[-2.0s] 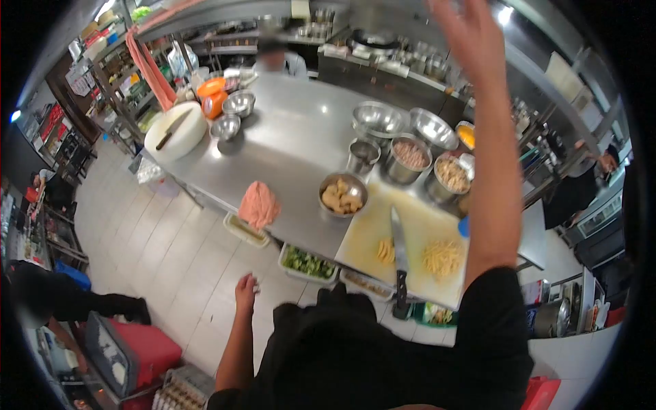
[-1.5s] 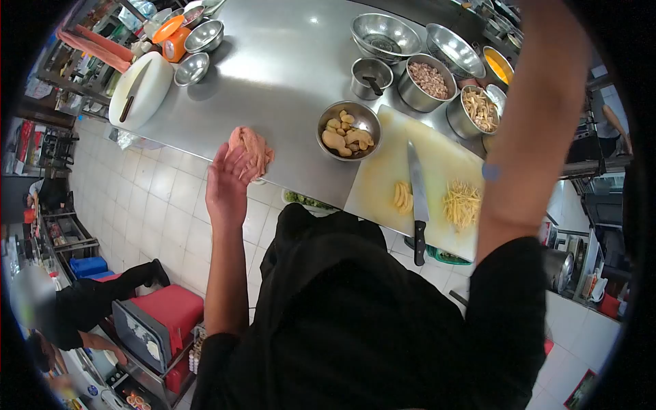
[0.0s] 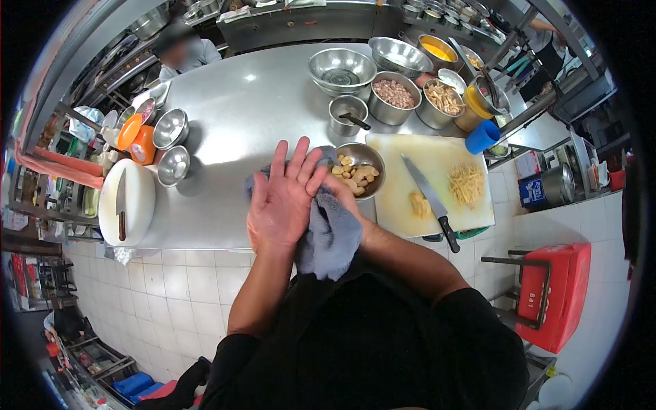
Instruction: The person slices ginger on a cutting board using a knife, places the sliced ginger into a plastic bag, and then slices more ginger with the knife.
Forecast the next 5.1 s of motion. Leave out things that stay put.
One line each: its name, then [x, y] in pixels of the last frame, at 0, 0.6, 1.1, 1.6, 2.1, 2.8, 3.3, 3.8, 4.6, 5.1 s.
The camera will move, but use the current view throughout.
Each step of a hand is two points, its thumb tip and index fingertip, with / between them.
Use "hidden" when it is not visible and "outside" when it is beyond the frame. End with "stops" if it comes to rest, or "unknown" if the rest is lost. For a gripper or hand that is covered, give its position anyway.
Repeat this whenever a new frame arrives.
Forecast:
black-handled chef's knife: [432, 201] [432, 201] [432, 201] [432, 201] [432, 201] [432, 201] [432, 201] [432, 199] [442, 219] [441, 219]
pink cloth: hidden [274, 227] [279, 210] [300, 213] [320, 215] [322, 216] stops
left hand: [248, 174]/[282, 139] [285, 227]/[273, 209] [294, 207]/[283, 189] [316, 207]/[299, 193] [336, 204]/[323, 196] [336, 206]/[325, 198] [332, 207]/[323, 198] [393, 224]/[396, 212] [428, 207]/[430, 197] [427, 208]/[429, 204]
right hand: [321, 170]/[299, 175] outside outside [519, 366]/[546, 355] [581, 315]/[587, 299] [580, 301]/[579, 312] [537, 238]/[531, 243] [450, 229]/[453, 212] [454, 244]/[457, 239] [453, 244]/[455, 238]

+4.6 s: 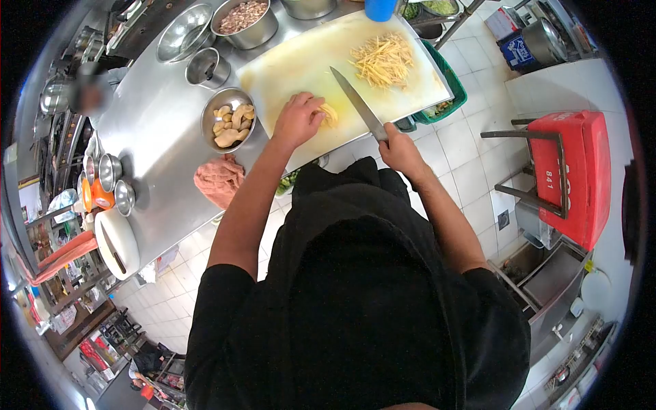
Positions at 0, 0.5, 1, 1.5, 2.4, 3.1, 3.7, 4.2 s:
black-handled chef's knife: [367, 115] [366, 115] [365, 112] [361, 96] [378, 111] [365, 129] [392, 116] [386, 113]
pile of ginger slices: [327, 115] [327, 116] [328, 118] [332, 109] [317, 106] stops
small stack of ginger slices: hidden hidden hidden hidden [318, 93] [301, 76] [358, 102] [360, 99]
left hand: [322, 113]/[322, 100] [324, 114]/[324, 108] [322, 114]/[320, 115] [325, 104]/[323, 103] [313, 90]/[310, 89] [295, 78]/[294, 77] [352, 96]/[350, 93] [355, 101]/[352, 102]
right hand: [385, 143]/[388, 135] [384, 143]/[387, 134] [382, 140]/[383, 128] [388, 120]/[379, 93] [407, 140]/[399, 115] [394, 151]/[381, 129] [418, 143]/[410, 113] [418, 143]/[404, 115]

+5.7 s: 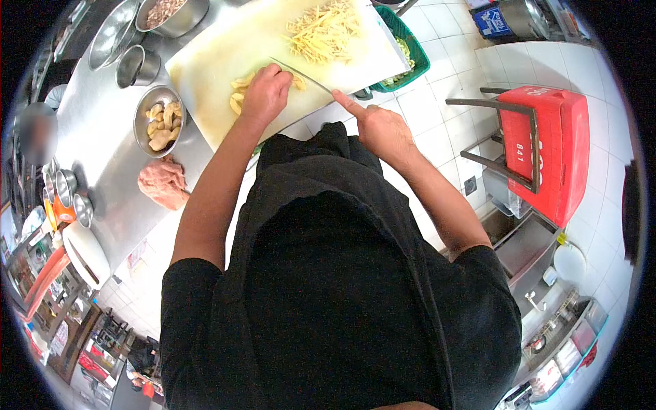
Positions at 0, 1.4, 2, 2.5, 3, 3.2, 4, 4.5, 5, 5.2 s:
black-handled chef's knife: [316, 83] [323, 91] [327, 95] [323, 94] [312, 85] [324, 93] [312, 90] [316, 92] [314, 89] [319, 93]
right hand: [365, 126]/[336, 93] [374, 131]/[345, 100] [377, 135]/[348, 104] [372, 133]/[345, 102] [358, 124]/[332, 93] [377, 137]/[349, 104] [359, 125]/[332, 98] [366, 130]/[337, 101] [366, 129]/[335, 97] [372, 130]/[340, 100]

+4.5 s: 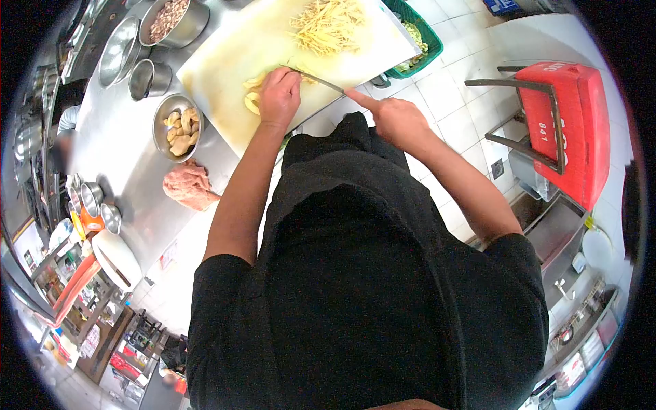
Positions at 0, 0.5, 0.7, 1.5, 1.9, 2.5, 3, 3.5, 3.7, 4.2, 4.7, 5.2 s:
black-handled chef's knife: [327, 84] [324, 82] [330, 85] [312, 77] [332, 47] [318, 69] [314, 73] [318, 79] [318, 81] [324, 83] stops
right hand: [382, 118]/[350, 92] [382, 116]/[346, 87] [387, 118]/[351, 90] [361, 108]/[330, 83] [382, 86]/[350, 55] [370, 104]/[338, 72] [367, 105]/[336, 78] [376, 111]/[342, 81] [377, 114]/[342, 84] [383, 112]/[345, 87] [377, 111]/[343, 87] [377, 116]/[343, 88]

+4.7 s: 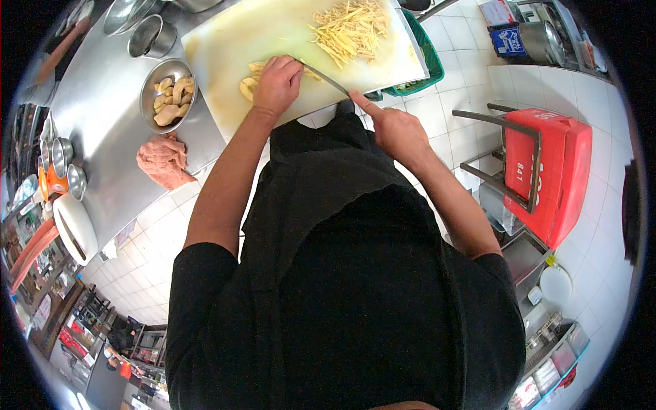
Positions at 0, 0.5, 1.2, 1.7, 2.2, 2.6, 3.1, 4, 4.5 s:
black-handled chef's knife: [334, 84] [334, 86] [325, 81] [323, 81] [321, 80] [322, 81] [327, 85] [322, 81] [318, 80]
right hand: [379, 124]/[352, 92] [377, 128]/[351, 94] [365, 120]/[346, 91] [366, 122]/[343, 88] [359, 118]/[340, 86] [360, 119]/[339, 83] [373, 130]/[346, 94] [367, 127]/[341, 91] [360, 126]/[335, 89]

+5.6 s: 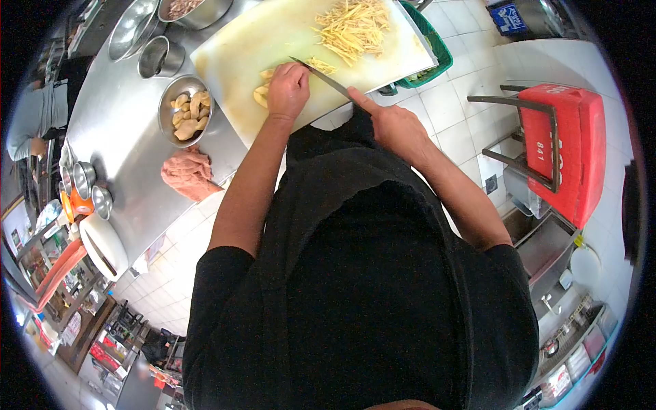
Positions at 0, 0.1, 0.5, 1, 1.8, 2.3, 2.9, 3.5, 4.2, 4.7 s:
black-handled chef's knife: [333, 84] [330, 83] [341, 81] [368, 53] [422, 59] [408, 77] [349, 92] [343, 106] [351, 63] [335, 83]
left hand: [306, 72]/[305, 72] [306, 72]/[306, 72] [290, 65]/[292, 59] [264, 58]/[263, 53] [359, 51]/[380, 29] [297, 48]/[301, 32] [271, 78]/[269, 68] [273, 73]/[271, 69] [273, 68]/[268, 69] [272, 60]/[267, 51]
right hand: [377, 120]/[352, 89] [370, 119]/[348, 88] [378, 117]/[359, 83] [406, 93]/[389, 61] [459, 103]/[468, 88] [437, 128]/[440, 110] [387, 125]/[385, 111] [363, 120]/[355, 119] [371, 87]/[373, 84] [362, 107]/[364, 102]

